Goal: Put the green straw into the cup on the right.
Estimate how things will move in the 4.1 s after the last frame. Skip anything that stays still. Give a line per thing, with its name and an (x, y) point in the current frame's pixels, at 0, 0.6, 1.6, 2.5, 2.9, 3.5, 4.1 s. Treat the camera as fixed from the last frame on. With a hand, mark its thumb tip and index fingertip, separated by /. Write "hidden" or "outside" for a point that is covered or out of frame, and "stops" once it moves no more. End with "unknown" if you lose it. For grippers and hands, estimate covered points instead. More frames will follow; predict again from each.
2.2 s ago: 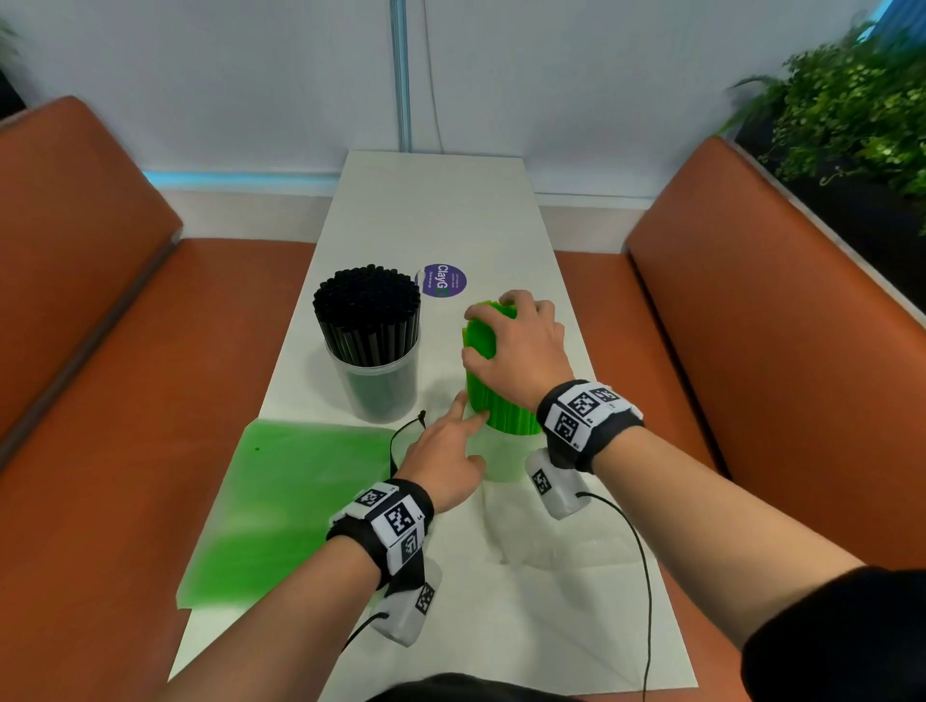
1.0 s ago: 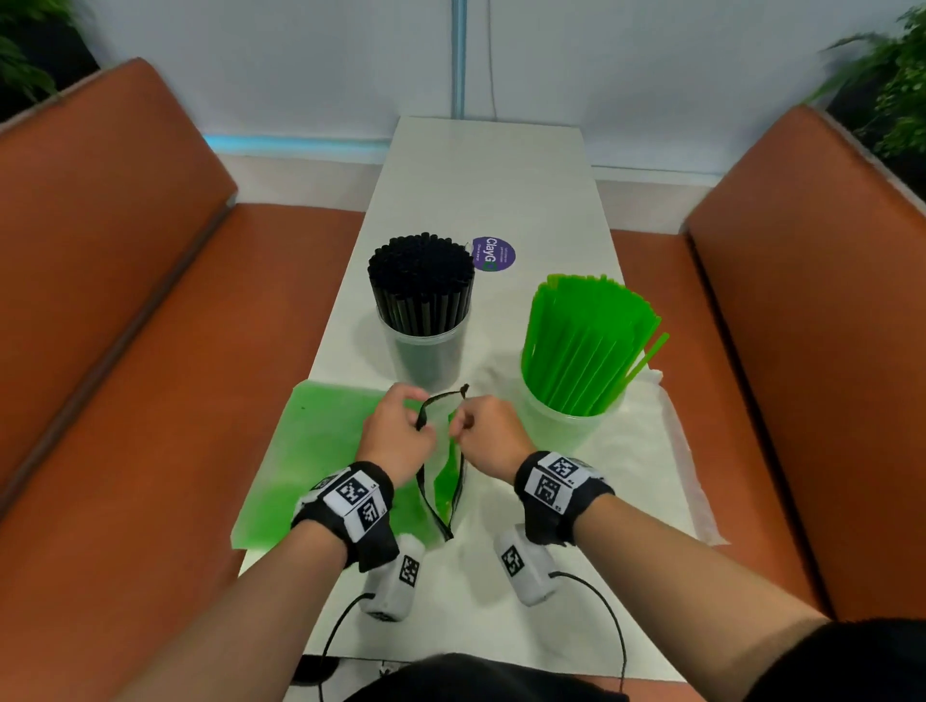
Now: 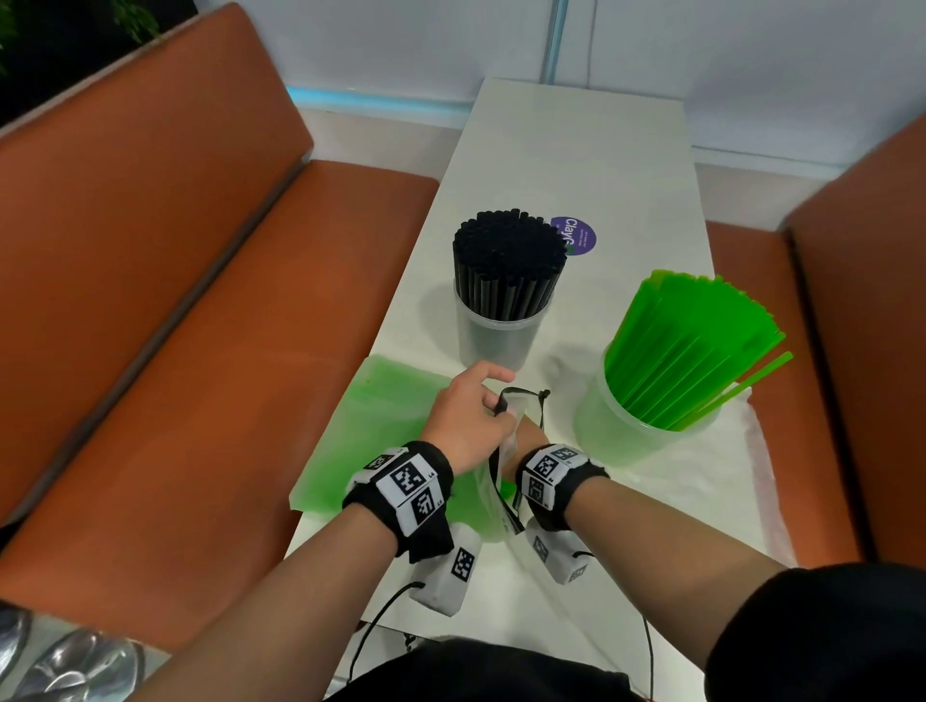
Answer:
translucent zip bag: (394, 439) (405, 425) (413, 433) (428, 434) (425, 443) stops
bundle of green straws: hidden hidden (519, 436) (642, 446) (602, 403) (618, 403) (739, 369)
single green straw: hidden hidden hidden (669, 502) (691, 512) stops
left hand: (508, 414)/(517, 379) (519, 414)/(518, 384) (518, 416)/(518, 389) (510, 401)/(517, 373) (520, 298)/(548, 292) (585, 307)/(607, 334) (685, 409)/(669, 347)
right hand: (486, 433)/(483, 434) (492, 441)/(492, 451) (500, 496)/(511, 490) (715, 531)/(714, 518) (646, 499)/(648, 481) (627, 463)/(632, 441) (699, 326)/(706, 330)

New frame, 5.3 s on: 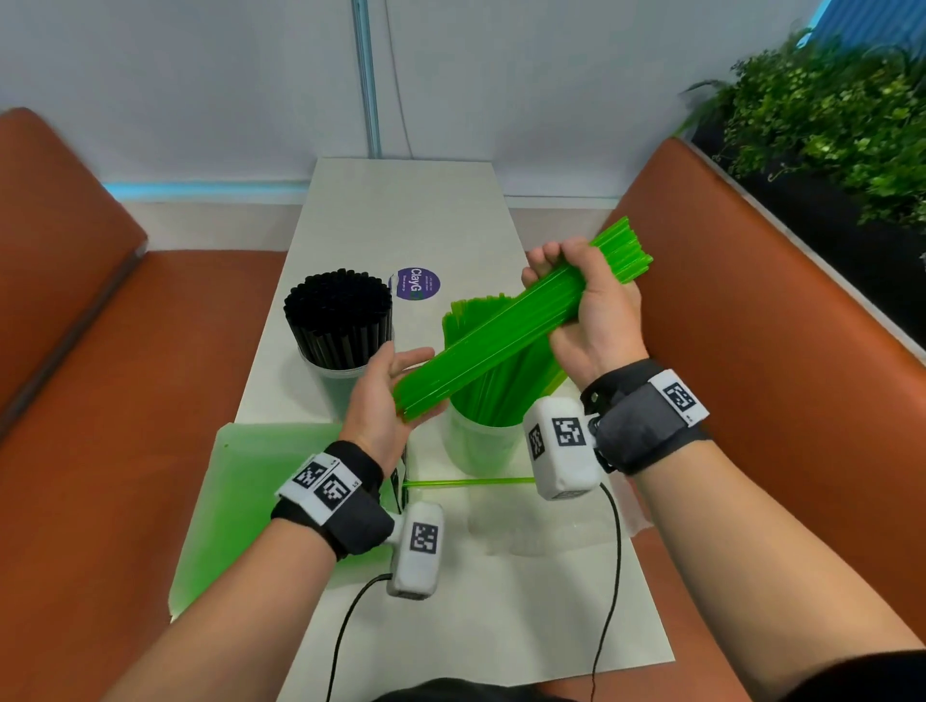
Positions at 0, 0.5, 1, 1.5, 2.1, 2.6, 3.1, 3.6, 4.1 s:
translucent zip bag: (278, 507) (278, 507) (278, 507) (278, 507) (278, 507) (292, 500) (290, 503) (282, 512) (258, 532)
bundle of green straws: (521, 321) (556, 345) (529, 374) hidden hidden hidden hidden hidden hidden
single green straw: (470, 482) (470, 482) (470, 482) (470, 482) (470, 482) (472, 481) (445, 485) hidden hidden
left hand: (391, 349)/(435, 358) (446, 442)/(476, 407) (443, 445)/(474, 409) (446, 446)/(476, 411) (444, 443)/(473, 412) (405, 452)/(420, 438) (379, 465)/(395, 453) (391, 462)/(407, 452) (375, 484)/(392, 471)
right hand: (554, 247)/(559, 251) (557, 274)/(562, 280) (511, 340)/(548, 304) (474, 337)/(492, 297) (552, 295)/(551, 275) (540, 474)/(529, 468) (503, 492)/(495, 494) (402, 492)/(394, 500) (405, 473)/(422, 516)

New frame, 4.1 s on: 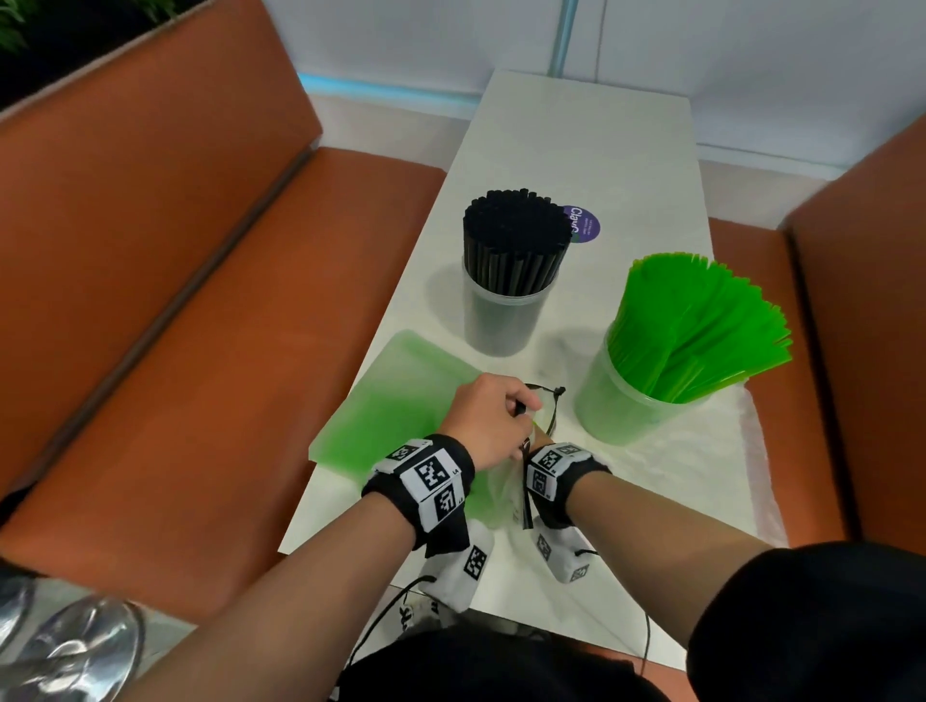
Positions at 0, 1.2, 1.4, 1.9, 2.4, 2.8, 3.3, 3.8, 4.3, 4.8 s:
translucent zip bag: (417, 424) (422, 405) (417, 410) (422, 418) stops
bundle of green straws: hidden (532, 440) (546, 432) (638, 437) (621, 413) (666, 400) (772, 270) (780, 284) (796, 337) (772, 330)
left hand: (520, 415)/(539, 408) (517, 397)/(528, 384) (511, 387)/(527, 371) (542, 338)/(545, 341) (577, 307)/(595, 337) (561, 257)/(592, 271) (681, 405)/(680, 385) (595, 269)/(634, 293) (595, 381)/(630, 364) (594, 400)/(631, 370)
right hand: (543, 413)/(554, 460) (532, 471)/(541, 455) (600, 471)/(597, 461) (712, 516)/(721, 512) (635, 463)/(642, 445) (620, 419)/(634, 414) (695, 267)/(708, 274) (885, 186)/(895, 206) (815, 254)/(838, 268) (775, 260)/(788, 265)

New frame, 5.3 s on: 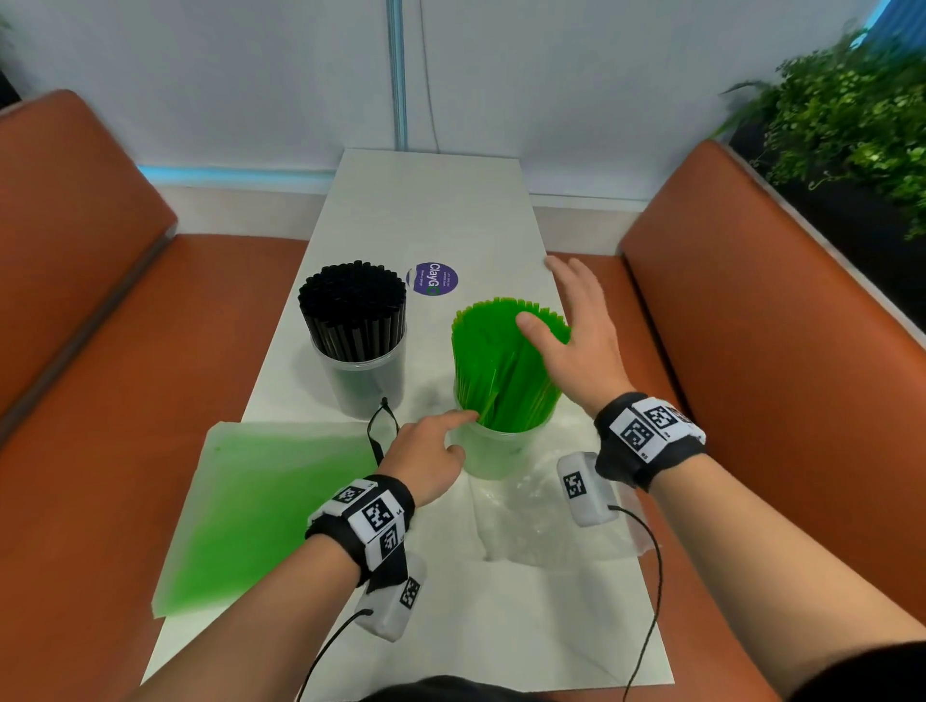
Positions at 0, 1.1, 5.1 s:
left hand: (449, 446)/(476, 408) (427, 432)/(450, 392) (368, 474)/(369, 426)
right hand: (524, 315)/(545, 262) (452, 331)/(460, 283) (364, 525)/(363, 500)

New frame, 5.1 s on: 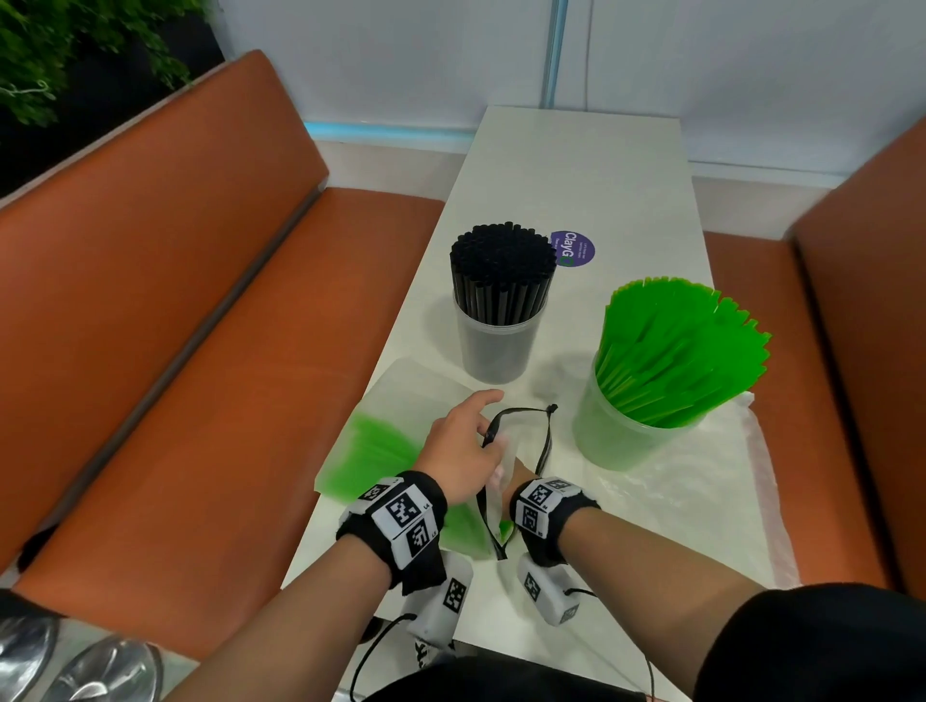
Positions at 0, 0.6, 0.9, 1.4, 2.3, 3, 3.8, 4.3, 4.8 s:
translucent zip bag: (422, 452) (419, 439) (411, 433) stops
bundle of green straws: hidden (517, 463) (560, 462) (601, 449) (608, 446) (653, 294) (774, 356) (769, 314) (692, 354)
left hand: (499, 437)/(504, 391) (484, 434)/(505, 397) (486, 409)/(499, 380) (548, 356)/(568, 370) (583, 357)/(601, 374) (593, 414)/(601, 393) (571, 396)/(595, 399) (592, 430)/(622, 402) (588, 433)/(622, 400)
right hand: (481, 483)/(481, 459) (523, 496)/(531, 489) (631, 511)/(630, 505) (645, 515)/(654, 510) (588, 469)/(594, 467) (606, 267)/(618, 263) (762, 273)/(778, 290) (759, 234)/(765, 254) (659, 327)/(703, 276)

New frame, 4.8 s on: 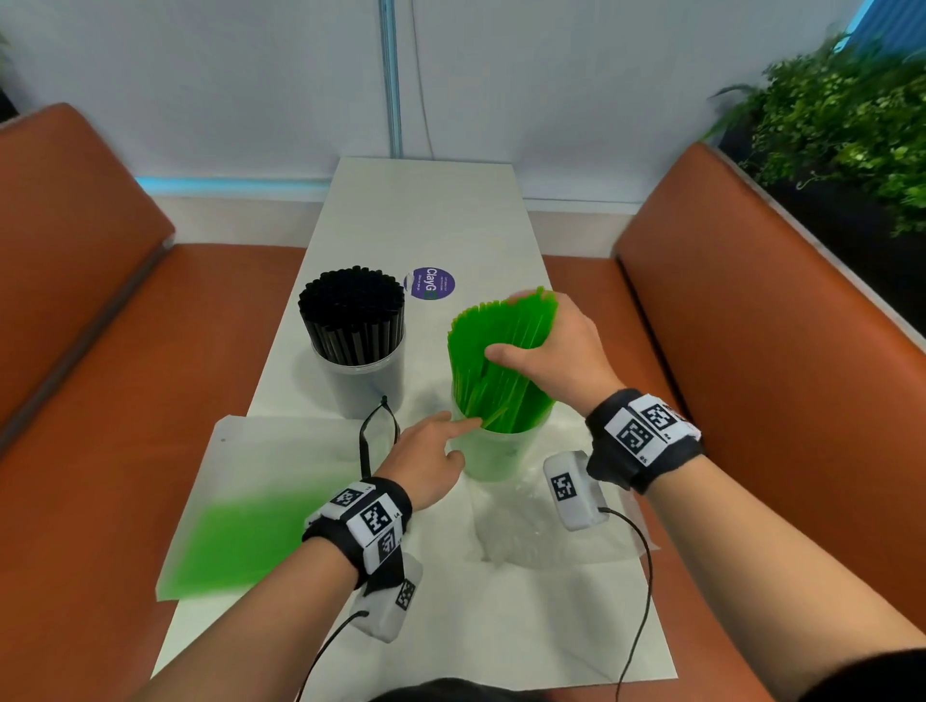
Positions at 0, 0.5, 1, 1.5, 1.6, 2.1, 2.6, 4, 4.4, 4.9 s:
translucent zip bag: (275, 496) (275, 496) (275, 496) (275, 496) (275, 496) (267, 496) (270, 513) (297, 482) (296, 489) (289, 480)
bundle of green straws: hidden hidden hidden hidden hidden hidden hidden (370, 494) (391, 488) (470, 487)
left hand: (454, 452)/(480, 415) (457, 450)/(481, 415) (443, 450)/(476, 415) (432, 434)/(458, 403) (400, 416)/(418, 393) (350, 456)/(341, 408) (370, 472)/(362, 420) (369, 481)/(378, 453) (353, 481)/(377, 461) (363, 458)/(376, 442)
right hand: (487, 346)/(517, 297) (460, 364)/(473, 316) (453, 372)/(460, 335) (423, 358)/(421, 305) (409, 329)/(405, 285) (384, 468)/(376, 472) (391, 541)/(385, 541) (365, 515)/(363, 516) (399, 531)/(402, 526) (533, 528)/(538, 516)

